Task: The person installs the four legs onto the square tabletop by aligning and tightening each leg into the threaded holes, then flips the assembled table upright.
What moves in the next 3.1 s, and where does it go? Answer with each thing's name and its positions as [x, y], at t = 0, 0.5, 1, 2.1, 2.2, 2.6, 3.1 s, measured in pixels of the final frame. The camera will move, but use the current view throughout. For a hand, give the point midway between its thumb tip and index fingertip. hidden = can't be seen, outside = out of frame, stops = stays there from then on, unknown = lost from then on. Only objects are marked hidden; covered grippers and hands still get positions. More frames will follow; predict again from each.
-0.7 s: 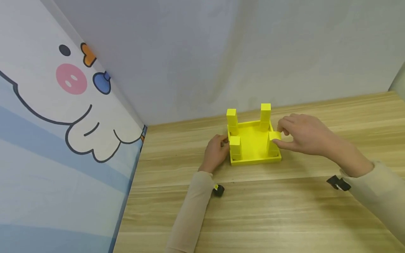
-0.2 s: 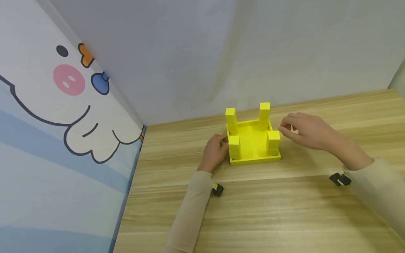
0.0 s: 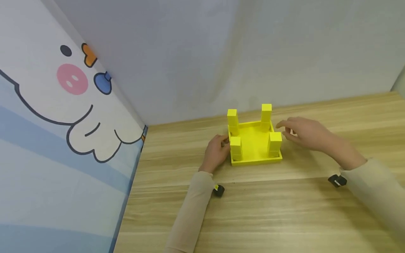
small yellow four-legged table: [254, 141] [255, 141] [254, 141] [248, 132] [247, 129] [254, 120] [258, 114]
left hand: [226, 140] [228, 141] [226, 142] [224, 131] [223, 132] [227, 127] [226, 125]
right hand: [273, 132] [270, 139] [270, 135] [270, 131] [270, 129] [276, 120] [276, 110]

